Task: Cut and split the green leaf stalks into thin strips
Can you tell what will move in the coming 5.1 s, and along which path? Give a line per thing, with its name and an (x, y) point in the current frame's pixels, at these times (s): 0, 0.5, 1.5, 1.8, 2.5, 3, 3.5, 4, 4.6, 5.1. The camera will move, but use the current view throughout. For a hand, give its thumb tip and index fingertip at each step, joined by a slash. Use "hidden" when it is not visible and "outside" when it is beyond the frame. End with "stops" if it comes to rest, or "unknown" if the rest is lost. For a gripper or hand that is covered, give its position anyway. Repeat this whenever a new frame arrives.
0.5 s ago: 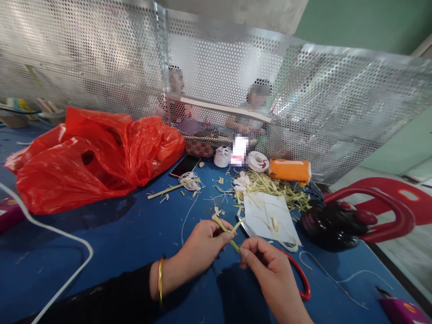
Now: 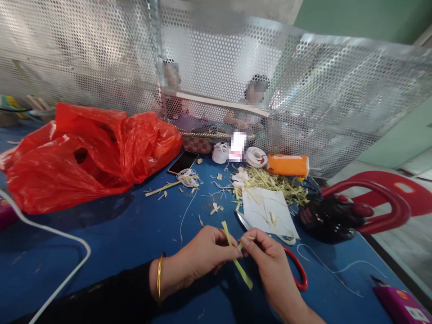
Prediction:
pale green split leaf stalk: (236, 258) (239, 261) (244, 288) (245, 275) (241, 259) (232, 235) (234, 232) (238, 254) (232, 225) (236, 235)
left hand: (246, 252)/(242, 258) (246, 259)/(242, 264) (245, 280)/(234, 290) (247, 263)/(242, 275) (247, 255)/(237, 265) (240, 240)/(235, 245) (239, 230)/(234, 243) (240, 248)/(238, 257) (241, 232)/(238, 225) (243, 244)/(243, 236)
right hand: (241, 237)/(244, 248) (243, 236)/(244, 246) (238, 245)/(241, 253) (245, 233)/(245, 240) (242, 234)/(245, 246) (242, 238)/(247, 258) (250, 231)/(247, 251) (240, 237)/(241, 247) (250, 244)/(247, 244) (232, 251)/(231, 265)

